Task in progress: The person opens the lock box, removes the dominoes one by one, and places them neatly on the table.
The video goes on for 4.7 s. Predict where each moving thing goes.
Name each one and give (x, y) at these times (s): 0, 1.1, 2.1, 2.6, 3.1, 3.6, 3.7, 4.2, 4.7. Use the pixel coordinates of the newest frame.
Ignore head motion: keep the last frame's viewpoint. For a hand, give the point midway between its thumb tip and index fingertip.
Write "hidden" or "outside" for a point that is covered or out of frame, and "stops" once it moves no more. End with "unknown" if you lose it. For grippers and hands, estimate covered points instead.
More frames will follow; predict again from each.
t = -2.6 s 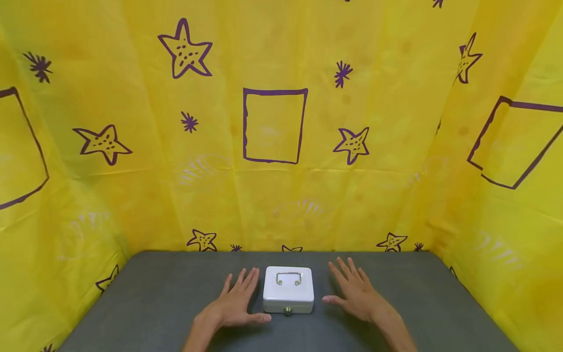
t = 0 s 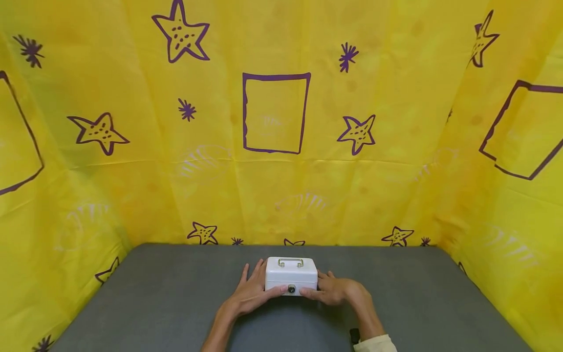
small keys on a ring: (367, 307) (367, 307) (367, 307) (367, 308) (367, 309) (355, 307) (350, 301) (310, 299) (295, 295)
right hand: (300, 288) (300, 292) (345, 292) (363, 304) (363, 302) (360, 303) (356, 301) (316, 308) (300, 308)

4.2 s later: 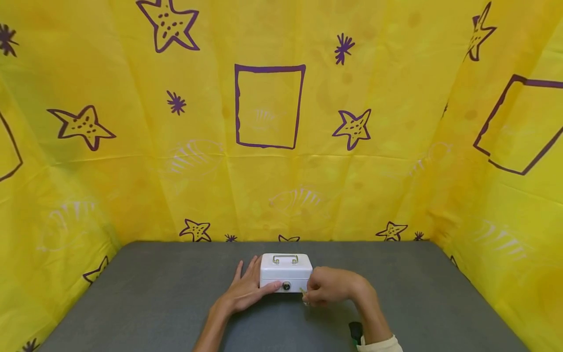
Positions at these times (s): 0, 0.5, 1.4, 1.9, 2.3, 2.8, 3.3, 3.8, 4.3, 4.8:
small keys on a ring: (305, 296) (290, 293) stops
right hand: (311, 306) (295, 306) (283, 298) (284, 295) (286, 291) (288, 290) (287, 286) (283, 288) (287, 287) (288, 289)

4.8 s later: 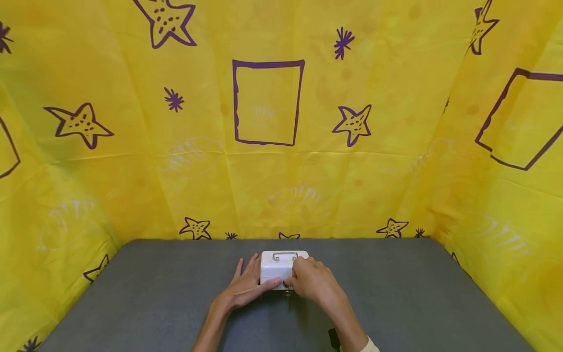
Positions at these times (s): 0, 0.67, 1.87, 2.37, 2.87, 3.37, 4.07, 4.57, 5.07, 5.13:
small keys on a ring: (288, 292) (285, 294) (281, 294) (282, 293) (279, 295) (273, 293) (268, 304) stops
right hand: (288, 287) (289, 294) (287, 294) (288, 291) (290, 296) (289, 298) (293, 298) (292, 304) (300, 307) (302, 305)

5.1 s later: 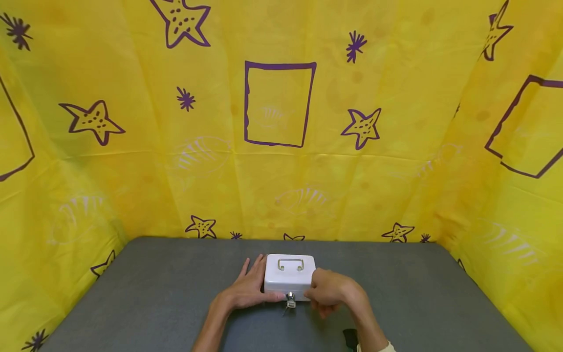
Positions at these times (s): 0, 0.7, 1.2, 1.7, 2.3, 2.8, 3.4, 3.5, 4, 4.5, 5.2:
right hand: (308, 306) (300, 274) (300, 288) (300, 287) (300, 286) (301, 286) (300, 284) (298, 281) (298, 272) (302, 254) (305, 241)

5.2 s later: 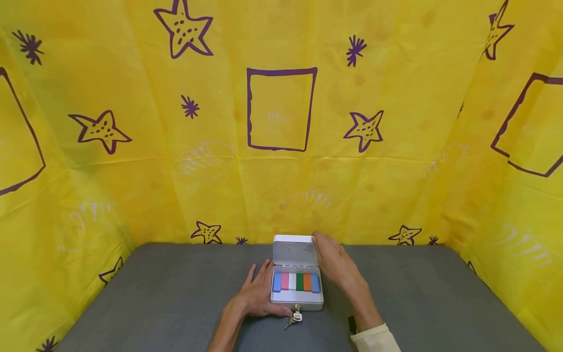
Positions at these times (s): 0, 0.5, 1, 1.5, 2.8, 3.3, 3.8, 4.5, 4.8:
right hand: (309, 245) (310, 243) (311, 239) (325, 241) (312, 290) (312, 289) unknown

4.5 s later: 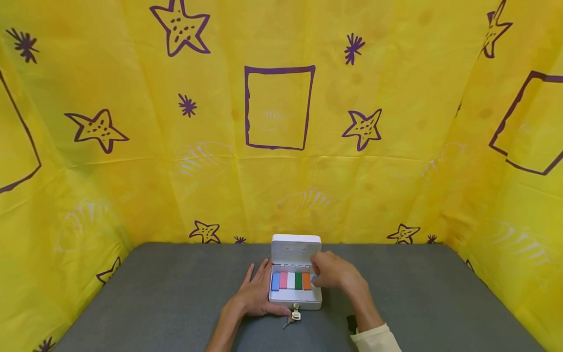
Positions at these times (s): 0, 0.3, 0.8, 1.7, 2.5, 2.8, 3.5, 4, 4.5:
light blue domino: (314, 280) (319, 273) (321, 269) (339, 266) (359, 279) (362, 283) stops
right hand: (315, 281) (318, 277) (318, 273) (334, 266) (356, 277) (363, 282) (364, 281) (367, 284) (369, 287)

